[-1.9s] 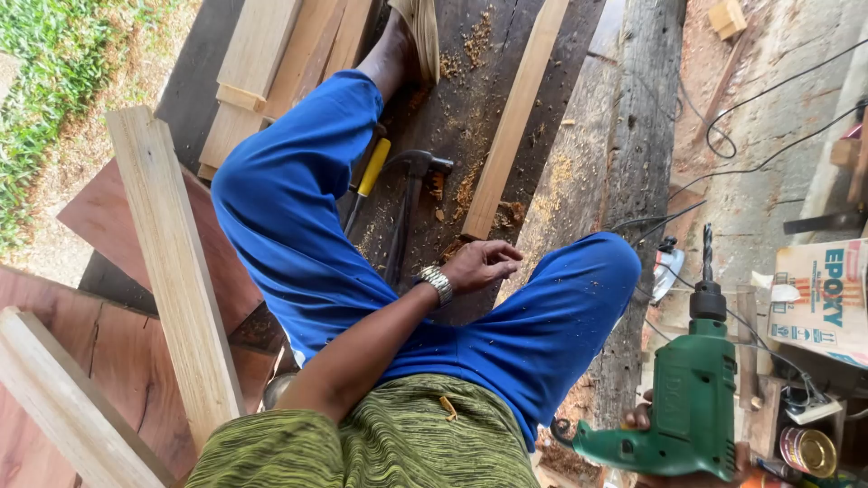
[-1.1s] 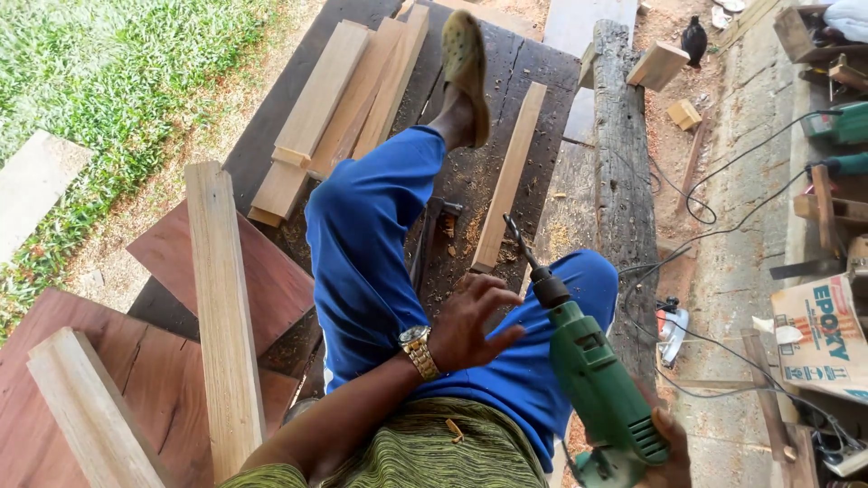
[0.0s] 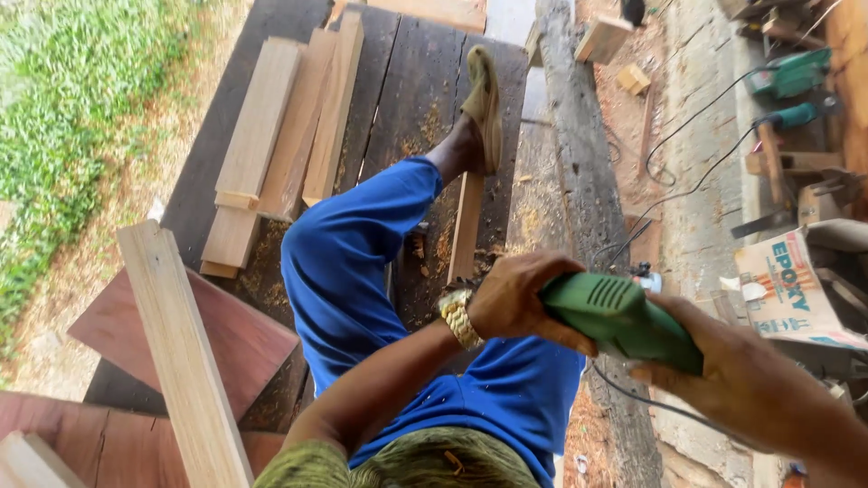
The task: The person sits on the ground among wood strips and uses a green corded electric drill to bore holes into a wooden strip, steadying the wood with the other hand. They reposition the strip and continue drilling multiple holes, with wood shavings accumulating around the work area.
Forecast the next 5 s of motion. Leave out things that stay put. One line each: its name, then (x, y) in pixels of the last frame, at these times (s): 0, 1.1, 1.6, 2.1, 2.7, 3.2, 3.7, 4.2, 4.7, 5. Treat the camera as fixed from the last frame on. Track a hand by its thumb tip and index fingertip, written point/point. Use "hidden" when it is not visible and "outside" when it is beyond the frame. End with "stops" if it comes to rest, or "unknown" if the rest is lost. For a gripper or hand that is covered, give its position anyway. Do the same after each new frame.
green corded electric drill: (608, 314) (564, 251) (563, 252) (564, 248) (562, 251) (556, 253) (556, 255) (558, 260) stops
left hand: (583, 357)/(583, 275) (554, 268)/(546, 228) (551, 269)/(543, 227) (554, 267)/(545, 224) (554, 261)/(546, 228) (542, 264)/(540, 228) (543, 270)/(536, 233) (545, 278)/(537, 237) stops
right hand: (634, 373)/(647, 301) (592, 300)/(582, 233) (590, 299)/(580, 231) (587, 291)/(577, 224) (585, 299)/(576, 228) (574, 300)/(573, 235) (575, 303)/(573, 235) (577, 307)/(573, 240) stops

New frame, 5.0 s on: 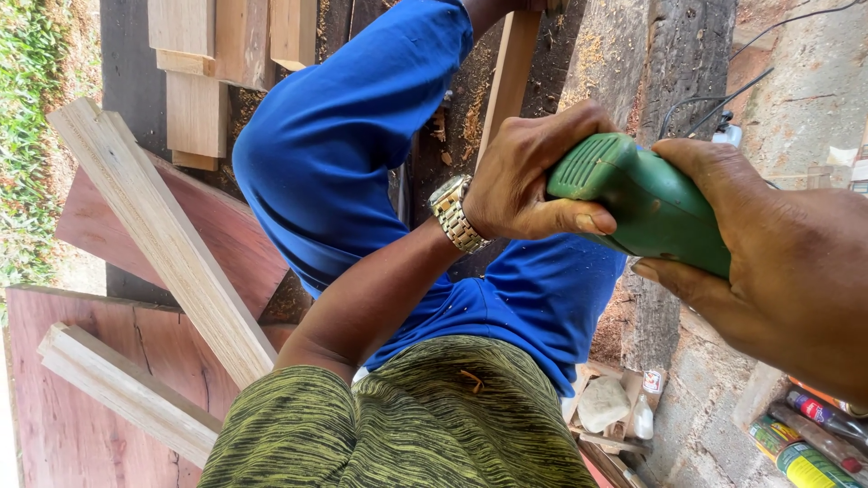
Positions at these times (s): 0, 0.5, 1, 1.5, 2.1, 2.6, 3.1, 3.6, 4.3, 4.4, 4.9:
green corded electric drill: (631, 199) (633, 199) (636, 204) (631, 209) (627, 209) (626, 210) (623, 209) (620, 208) (613, 209) (613, 203) (614, 196)
left hand: (611, 239)/(603, 152) (613, 239)/(607, 154) (617, 247)/(617, 156) (609, 255)/(610, 160) (608, 256)/(616, 159) (607, 256)/(617, 158) (606, 252)/(616, 158) (601, 254)/(612, 156) (590, 243)/(598, 160) (592, 238)/(598, 155) (600, 221)/(592, 153)
right hand: (646, 272)/(661, 159) (646, 271)/(662, 158) (650, 273)/(665, 159) (646, 276)/(662, 164) (644, 275)/(658, 170) (641, 271)/(655, 164) (638, 268)/(650, 166) (634, 271)/(644, 173) (623, 271)/(641, 176) (621, 274)/(643, 173) (625, 268)/(636, 168)

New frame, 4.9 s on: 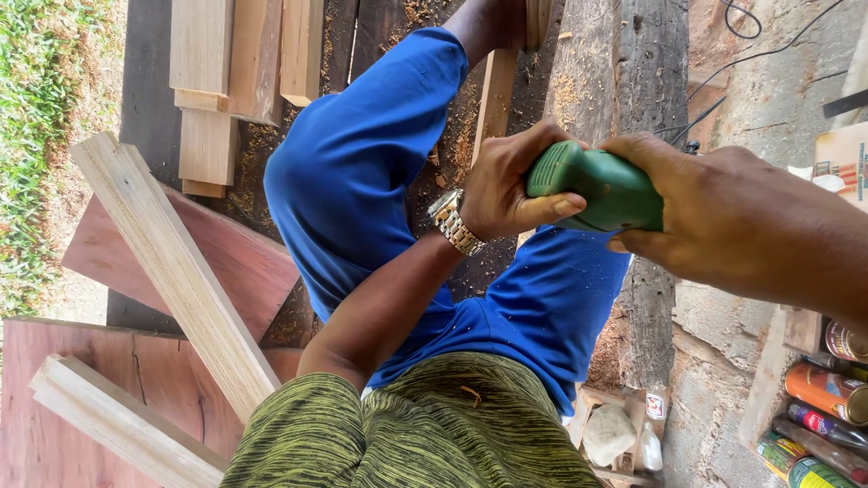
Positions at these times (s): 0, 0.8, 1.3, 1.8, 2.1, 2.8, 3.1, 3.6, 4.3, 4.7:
green corded electric drill: (594, 187) (629, 188) (615, 188) (606, 191) (593, 196) (594, 201) (594, 201) (593, 202) (645, 213) (709, 193)
left hand: (583, 206)/(572, 153) (616, 213)/(604, 142) (602, 212)/(589, 151) (592, 213)/(581, 153) (582, 218)/(572, 159) (583, 235)/(581, 160) (583, 232)/(581, 159) (580, 233)/(578, 162) (571, 199)/(597, 126) (488, 211)/(487, 186)
right hand: (610, 249)/(611, 164) (644, 260)/(643, 149) (633, 255)/(634, 159) (622, 253)/(620, 161) (618, 250)/(614, 165) (617, 255)/(616, 169) (616, 253)/(614, 170) (616, 256)/(614, 178) (677, 273)/(664, 170) (747, 267)/(758, 156)

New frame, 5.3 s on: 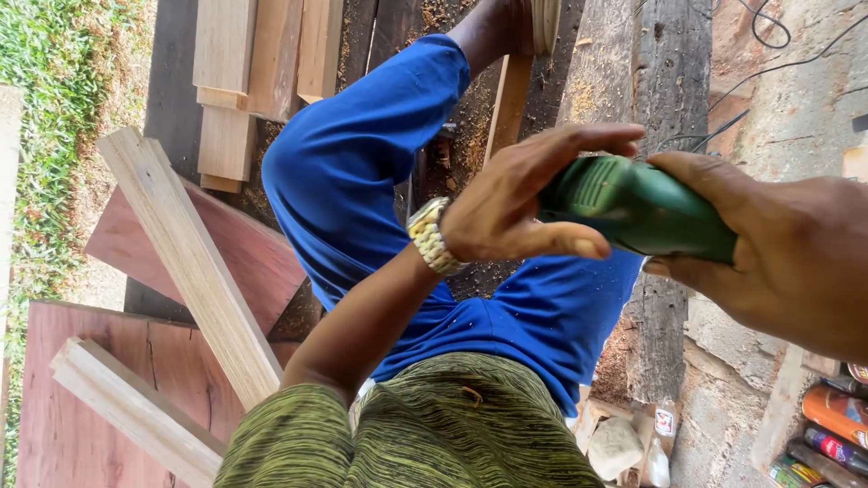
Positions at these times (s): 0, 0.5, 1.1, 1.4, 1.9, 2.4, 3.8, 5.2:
green corded electric drill: (631, 206) (631, 198) (631, 199) (630, 199) (628, 198) (625, 203) (618, 214) (602, 221)
left hand: (594, 257)/(618, 139) (626, 226)/(626, 154) (628, 225)/(625, 153) (627, 225)/(622, 157) (625, 222)/(619, 155) (620, 218)/(617, 156) (610, 244)/(612, 167) (597, 255)/(597, 175)
right hand: (646, 270)/(651, 158) (643, 264)/(640, 159) (643, 264)/(636, 155) (643, 264)/(637, 154) (642, 264)/(635, 156) (635, 263)/(640, 160) (633, 273)/(635, 176) (617, 284)/(614, 178)

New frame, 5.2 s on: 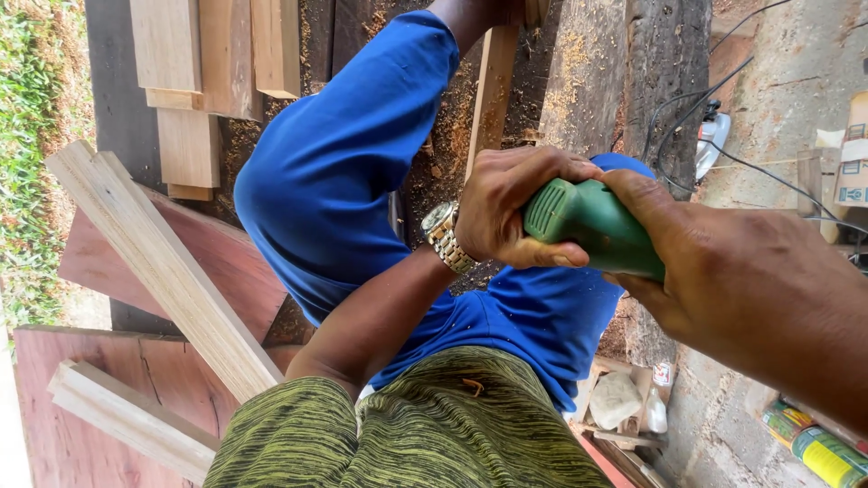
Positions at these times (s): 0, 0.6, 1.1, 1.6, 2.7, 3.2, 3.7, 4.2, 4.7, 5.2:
green corded electric drill: (593, 226) (585, 232) (587, 233) (698, 236) (622, 223) (624, 222) (623, 220) (617, 222) (613, 233) (611, 237)
left hand: (588, 267)/(586, 177) (579, 265)/(578, 185) (581, 255)/(581, 185) (479, 148)/(499, 100) (611, 269)/(617, 173) (614, 264)/(616, 171) (614, 262)/(611, 173) (607, 263)/(613, 171) (598, 279)/(607, 174) (597, 283)/(608, 176)
right hand: (610, 292)/(604, 176) (607, 289)/(614, 197) (602, 297)/(610, 196) (760, 323)/(789, 206) (627, 291)/(629, 180) (627, 290)/(628, 176) (632, 287)/(632, 176) (636, 287)/(635, 175) (635, 298)/(638, 187) (630, 297)/(633, 194)

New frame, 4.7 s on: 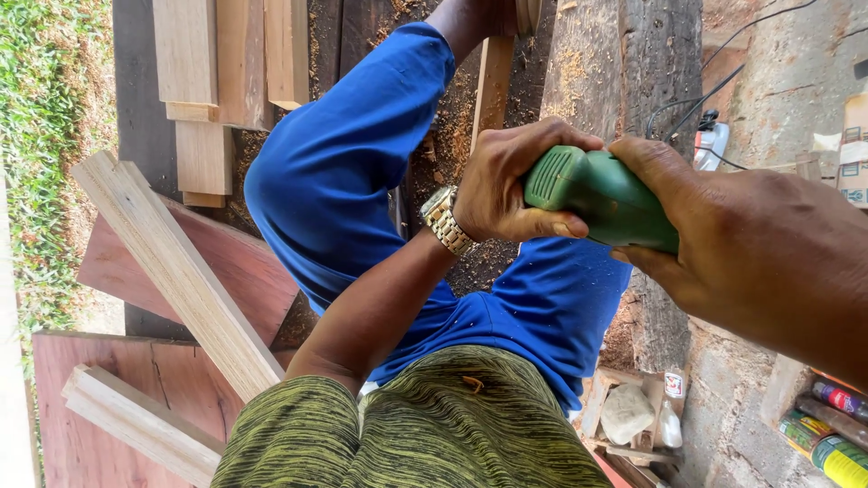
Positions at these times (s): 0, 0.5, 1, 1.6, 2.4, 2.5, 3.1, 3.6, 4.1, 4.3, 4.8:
green corded electric drill: (599, 198) (597, 202) (595, 203) (588, 201) (575, 192) (581, 194) (677, 194) (630, 176) (610, 184) stops
left hand: (585, 239)/(591, 144) (586, 245)/(592, 146) (586, 247)/(589, 150) (580, 243)/(581, 148) (566, 229)/(567, 148) (573, 224)/(574, 149) (494, 93)/(498, 60) (496, 189)/(493, 173) (591, 229)/(601, 136) stops
right hand: (623, 259)/(621, 154) (618, 258)/(617, 161) (617, 260)/(616, 165) (612, 257)/(605, 163) (610, 249)/(605, 156) (614, 251)/(610, 157) (738, 274)/(758, 153) (679, 244)/(682, 128) (626, 254)/(615, 139) (626, 252)/(619, 143) (629, 253)/(622, 144)

